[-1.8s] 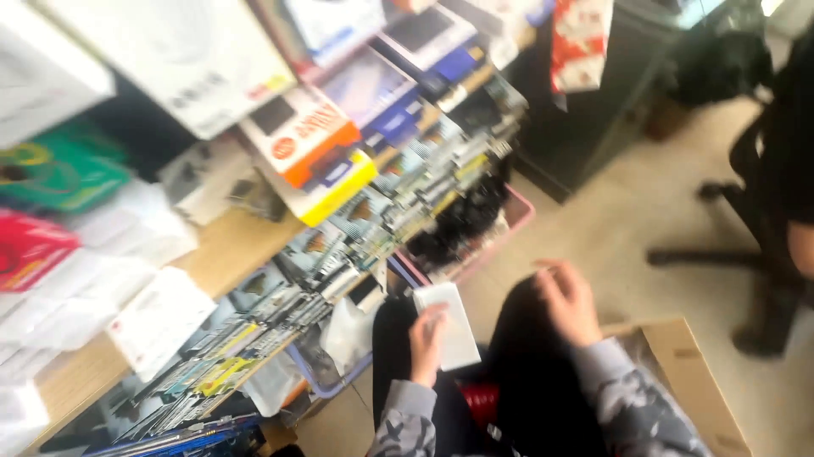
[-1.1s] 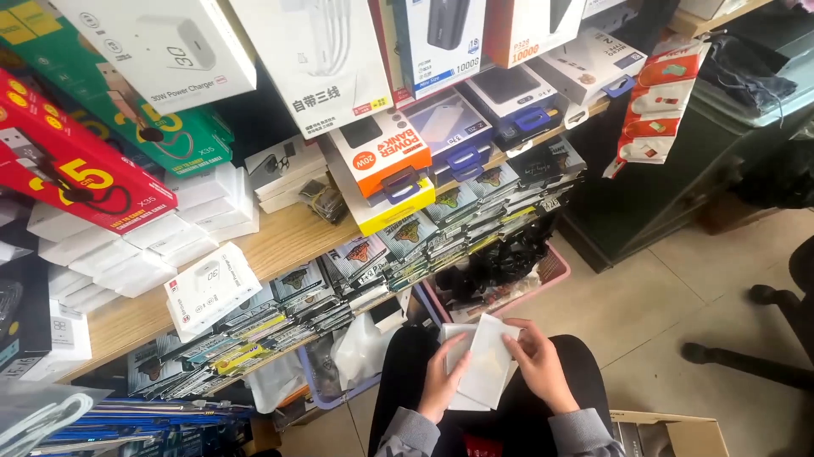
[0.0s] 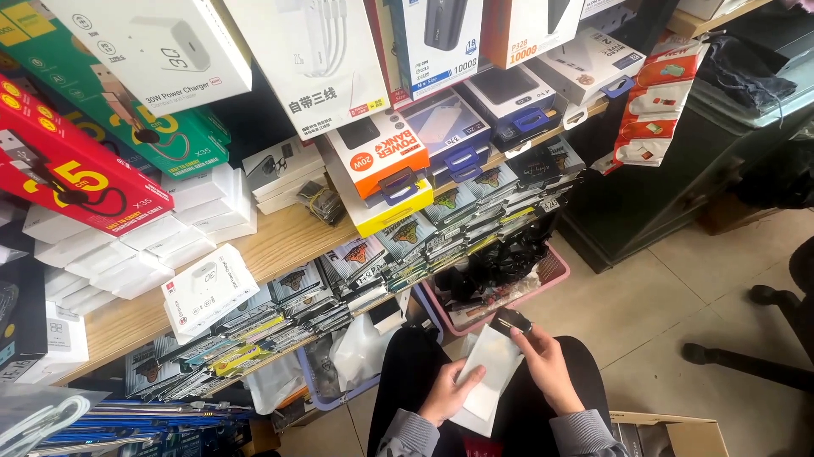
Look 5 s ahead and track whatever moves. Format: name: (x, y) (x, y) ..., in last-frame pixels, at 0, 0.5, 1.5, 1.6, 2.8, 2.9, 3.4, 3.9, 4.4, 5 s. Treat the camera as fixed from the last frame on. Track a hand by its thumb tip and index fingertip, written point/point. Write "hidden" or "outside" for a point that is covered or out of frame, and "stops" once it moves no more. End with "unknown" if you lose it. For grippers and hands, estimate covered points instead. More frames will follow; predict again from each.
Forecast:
black screen protector with gold logo: (506, 326) (530, 319) (487, 323) (486, 324) (499, 337) (500, 336) (499, 334) (493, 330) (493, 332) (489, 326)
translucent white sleeve: (490, 364) (470, 355) (469, 367) (469, 367) (476, 364) (476, 364) (475, 370) stops
left hand: (485, 369)/(490, 368) (468, 356)/(473, 353) (465, 354)/(471, 356) (465, 354)/(473, 352) (475, 363)/(481, 360) (476, 365)/(482, 362) (475, 362)/(482, 362) (471, 360)/(477, 360) stops
right hand: (516, 329)/(509, 333) (558, 318)/(548, 309) (480, 362)/(465, 335) (477, 368)/(460, 344) (508, 333)/(503, 306) (513, 330)/(517, 298) (481, 367)/(461, 350) (494, 346)/(488, 315) (507, 334)/(511, 301) (492, 350)/(472, 335)

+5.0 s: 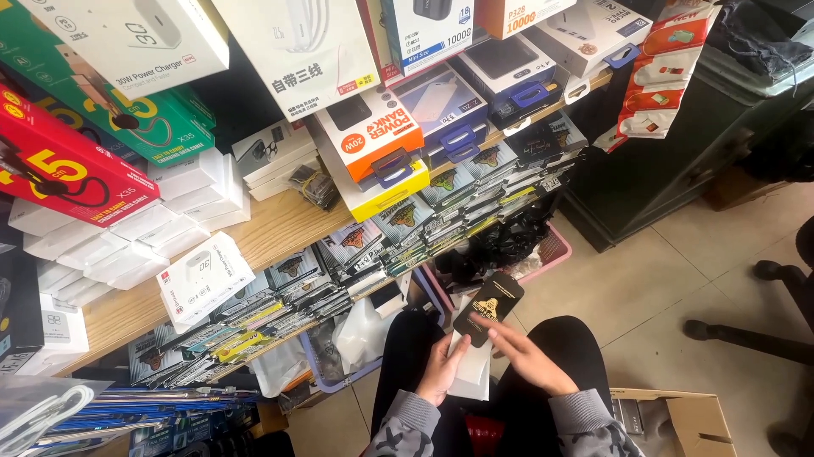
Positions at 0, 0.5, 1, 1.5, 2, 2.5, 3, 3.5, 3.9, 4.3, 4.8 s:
right hand: (492, 331)/(472, 316) (482, 343)/(462, 324) (508, 314)/(507, 283) (480, 350)/(460, 332) (503, 317)/(511, 282) (479, 350)/(465, 320) (490, 332)/(483, 300) (500, 320)/(497, 290) (487, 334)/(476, 305) (489, 331)/(470, 321) (488, 334)/(478, 303)

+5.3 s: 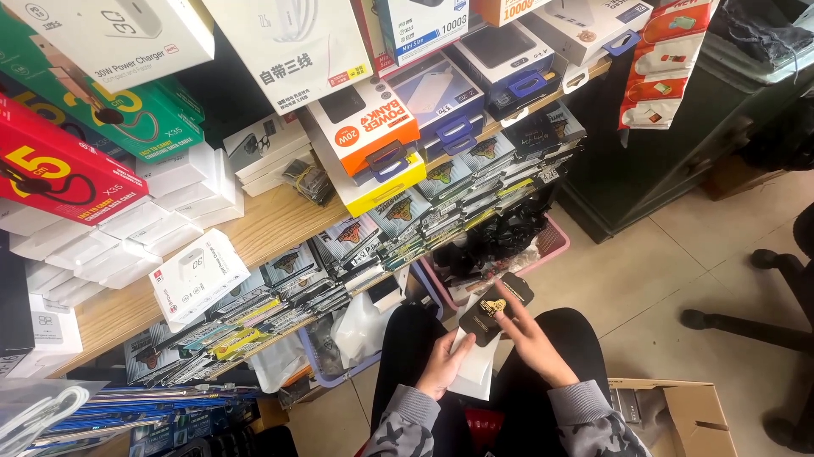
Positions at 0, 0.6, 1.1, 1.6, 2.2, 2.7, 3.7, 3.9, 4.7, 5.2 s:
black screen protector with gold logo: (496, 308) (473, 293) (483, 300) (495, 307) (491, 304) (491, 317) (516, 292) (508, 295) (510, 298) (493, 310)
stack of white sleeved screen protectors: (472, 374) (464, 363) (468, 368) (471, 374) (471, 372) (470, 370) (467, 363) (467, 363) (463, 355) (463, 357)
left hand: (472, 336)/(479, 337) (455, 325)/(462, 323) (463, 331)/(469, 328) (472, 336)/(477, 339) (470, 335)/(474, 330) (460, 326)/(468, 323) (474, 335)/(479, 331) stops
right hand: (498, 313)/(494, 283) (478, 342)/(459, 327) (503, 311)/(498, 284) (481, 337)/(465, 313) (509, 307)/(534, 269) (499, 316)/(492, 308) (524, 298)/(520, 287) (519, 301)/(513, 290) (523, 299)/(514, 286) (503, 310)/(493, 304)

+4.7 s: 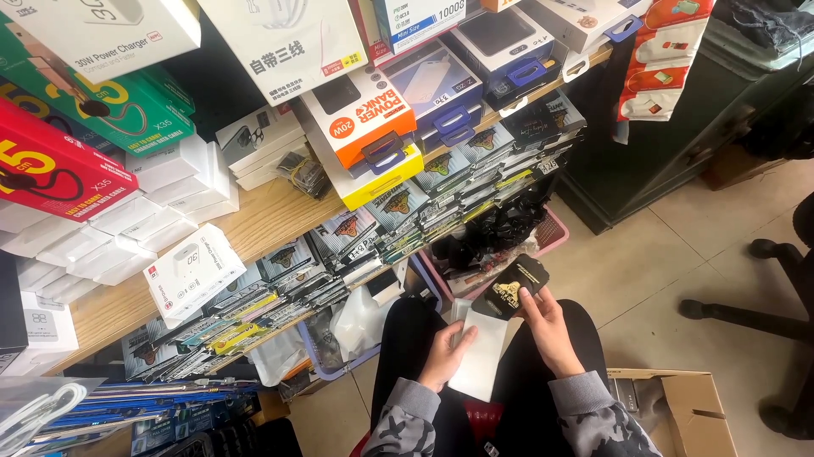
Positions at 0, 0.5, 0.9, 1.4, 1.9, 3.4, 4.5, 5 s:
black screen protector with gold logo: (510, 291) (493, 303) (489, 309) hidden hidden hidden hidden hidden
translucent white sleeve: (478, 354) (476, 352) (476, 351) (471, 350) (545, 325) outside hidden hidden
stack of white sleeved screen protectors: (463, 348) (462, 350) (462, 349) (461, 339) (465, 335) (485, 334) (460, 351) (457, 348)
translucent white sleeve: hidden hidden hidden hidden (465, 335) (485, 334) (460, 348) (481, 337)
left hand: (475, 330)/(482, 325) (474, 329)/(479, 323) (472, 327)/(478, 324) (467, 324)/(472, 326) (465, 320)/(467, 316) (489, 327)/(491, 323) (465, 340)/(466, 328) (471, 334)/(468, 313)
right hand: (523, 292)/(514, 279) (503, 303)/(493, 296) (497, 309)/(498, 282) (486, 322)/(482, 320) (580, 333)/(585, 312) outside (489, 320)/(486, 305) (503, 311)/(499, 303)

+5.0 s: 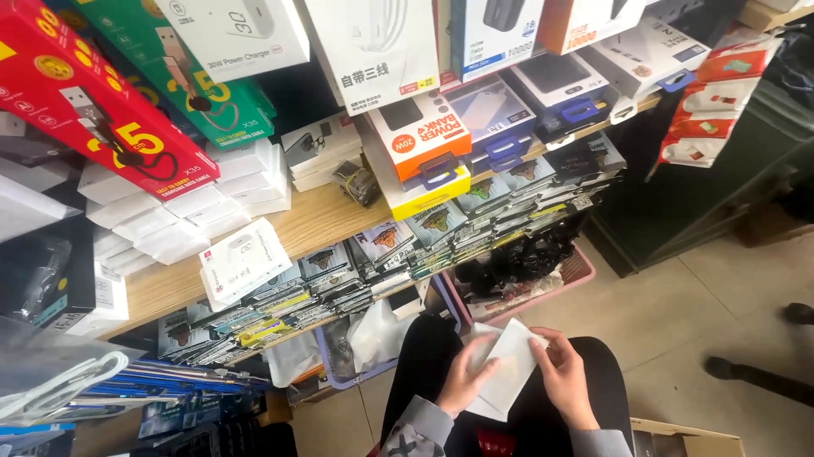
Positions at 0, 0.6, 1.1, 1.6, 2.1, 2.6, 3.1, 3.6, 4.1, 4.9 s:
stack of white sleeved screen protectors: (483, 372) (490, 391) (490, 387) (490, 386) (491, 391) stops
translucent white sleeve: (507, 364) (510, 372) (510, 365) (498, 356) (496, 359) (493, 363) stops
black screen protector with gold logo: hidden hidden (535, 329) (570, 328) (547, 332) (521, 333) (520, 331) (524, 334) (524, 338) (519, 334)
left hand: (499, 359)/(496, 338) (509, 371)/(515, 365) (503, 364)/(510, 359) (493, 354)/(499, 350) stops
right hand: (532, 341)/(528, 332) (535, 339)/(530, 347) (543, 332)/(541, 339) (603, 332)/(600, 332) (572, 331)/(579, 326) (533, 339)/(537, 309) (523, 342)/(520, 313) (500, 366)/(484, 343) (535, 334)/(548, 303) (535, 336)/(547, 305)

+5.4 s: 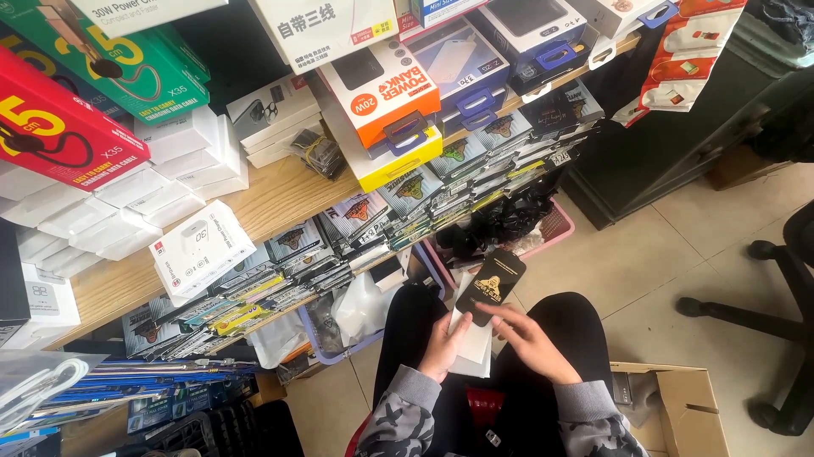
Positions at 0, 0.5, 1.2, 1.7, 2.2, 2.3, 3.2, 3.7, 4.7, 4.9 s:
black screen protector with gold logo: (491, 287) (505, 299) (508, 302) (494, 289) (504, 297) (505, 298) (501, 295) (494, 290) (504, 298) (507, 300)
left hand: (469, 316)/(475, 313) (479, 324)/(484, 326) (481, 326)/(488, 325) (471, 317)/(476, 319) (478, 323)/(485, 321) (478, 324)/(485, 321) (476, 322)/(482, 322) (471, 318)/(478, 318) (479, 324)/(481, 331) (480, 324)/(483, 329)
right hand: (495, 319)/(478, 305) (503, 311)/(500, 278) (513, 301)/(525, 266) (492, 322)/(475, 304) (491, 324)/(479, 296) (484, 334)/(466, 313) (490, 325)/(473, 306) (498, 313)/(491, 283) (490, 322)/(479, 295) (489, 327)/(471, 310)

